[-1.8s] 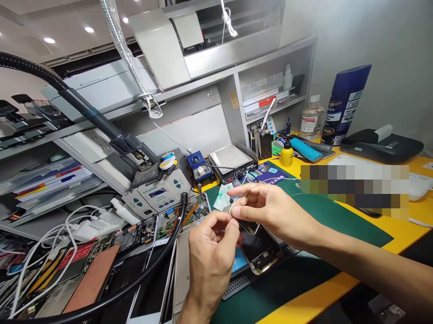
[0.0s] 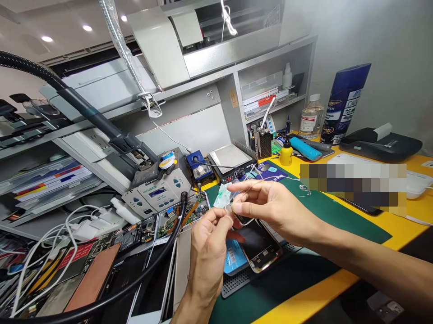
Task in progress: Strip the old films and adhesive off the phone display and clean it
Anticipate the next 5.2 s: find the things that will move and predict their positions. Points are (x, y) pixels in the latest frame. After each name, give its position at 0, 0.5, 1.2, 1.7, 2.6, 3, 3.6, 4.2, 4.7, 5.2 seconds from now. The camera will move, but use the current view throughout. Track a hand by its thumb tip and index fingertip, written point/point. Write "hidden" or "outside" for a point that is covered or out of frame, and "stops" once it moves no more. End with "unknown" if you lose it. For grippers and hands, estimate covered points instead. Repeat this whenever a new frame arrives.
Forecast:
left hand: (233, 213)/(238, 221) (233, 213)/(238, 221) (236, 213)/(242, 222) (244, 215)/(245, 226) (236, 212)/(241, 221) (243, 213)/(245, 219) (246, 214)/(244, 220) (243, 217)/(241, 220) (243, 215)/(243, 216) (248, 215)/(254, 222)
right hand: (231, 206)/(227, 191) (232, 206)/(228, 192) (235, 205)/(228, 191) (234, 201)/(231, 190) (237, 200)/(234, 185) (237, 195)/(235, 183) (239, 195)/(236, 180) (240, 195)/(238, 180) (240, 195)/(238, 183) (236, 198)/(233, 185)

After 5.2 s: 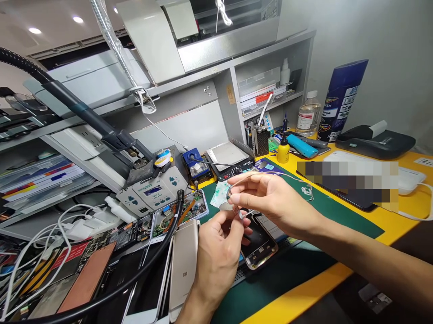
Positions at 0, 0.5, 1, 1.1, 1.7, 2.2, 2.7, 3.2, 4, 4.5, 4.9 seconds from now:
thin phone screen bezel frame: (242, 196) (222, 198) (226, 192) (228, 192) (227, 196) (227, 196) (228, 195) (229, 195) (229, 195) (229, 195) (230, 192)
left hand: (244, 212)/(249, 220) (235, 209)/(239, 214) (232, 210)/(238, 216) (232, 209)/(240, 217) (225, 206)/(235, 212) (232, 210)/(238, 213) (231, 210)/(236, 215) (228, 212)/(234, 219) (230, 210)/(235, 219) (231, 211)/(234, 221) (231, 208)/(235, 215)
right hand: (231, 196)/(229, 183) (231, 206)/(232, 212) (230, 214)/(236, 216) (230, 215)/(236, 219) (220, 208)/(232, 214) (221, 205)/(233, 211) (221, 207)/(233, 216) (222, 212)/(231, 218) (224, 213)/(235, 218) (225, 211)/(235, 217) (222, 210)/(230, 215)

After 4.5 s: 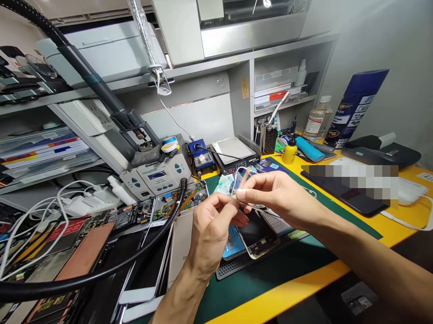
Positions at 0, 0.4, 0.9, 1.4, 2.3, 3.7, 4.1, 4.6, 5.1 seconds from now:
thin phone screen bezel frame: (241, 184) (243, 181) (244, 183) (250, 180) (252, 187) (258, 179) (248, 192) (235, 191) (232, 198)
left hand: (241, 200)/(243, 210) (241, 197)/(244, 204) (240, 196)/(240, 201) (241, 198)/(240, 204) (232, 194)/(230, 200) (241, 207)/(236, 204) (219, 177)/(221, 184) (201, 183)/(205, 189) (196, 187)/(201, 195)
right hand: (238, 198)/(246, 206) (236, 197)/(242, 203) (237, 189)/(243, 200) (242, 188)/(250, 195) (292, 164)/(296, 177) (287, 157)/(296, 159) (276, 161)/(270, 170) (260, 172)/(259, 180) (256, 179)/(263, 182)

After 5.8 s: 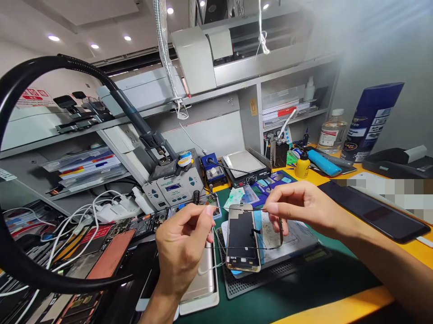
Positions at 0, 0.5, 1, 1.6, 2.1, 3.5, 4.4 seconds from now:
thin phone screen bezel frame: (245, 229) (247, 228) (256, 218) (253, 213) (251, 222) (226, 235) (264, 170)
left hand: (210, 208)/(216, 217) (210, 214)/(218, 218) (198, 216)/(219, 201) (222, 215)/(222, 208) (209, 209)/(215, 211) (223, 207)/(232, 205) (249, 145)/(246, 146)
right hand: (264, 207)/(271, 217) (264, 214)/(272, 222) (258, 215)/(266, 233) (259, 214)/(262, 225) (256, 212)/(259, 226) (246, 236)/(242, 246) (269, 160)/(274, 166)

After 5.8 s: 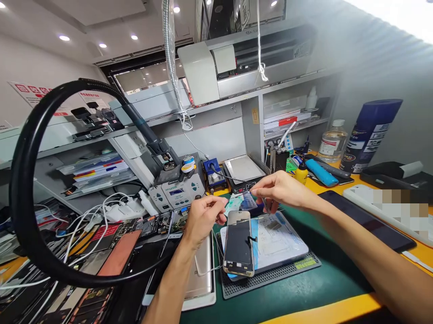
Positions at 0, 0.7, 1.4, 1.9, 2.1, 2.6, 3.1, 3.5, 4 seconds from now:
thin phone screen bezel frame: (242, 207) (243, 204) (238, 202) (239, 201) (239, 202) (236, 198) (236, 196) (249, 212) (256, 241)
left hand: (228, 198)/(228, 207) (229, 202)/(226, 202) (221, 195)/(221, 198) (223, 198)/(224, 200) (224, 197)/(224, 199) (219, 194)/(219, 197) (214, 191)/(218, 193) (231, 213)/(228, 210) (235, 239)/(234, 226)
right hand: (251, 194)/(251, 198) (258, 190)/(255, 193) (258, 190)/(255, 192) (255, 186)/(259, 193) (254, 186)/(257, 192) (260, 195)/(253, 192) (257, 188)/(257, 184) (269, 204)/(269, 198) (280, 235)/(272, 222)

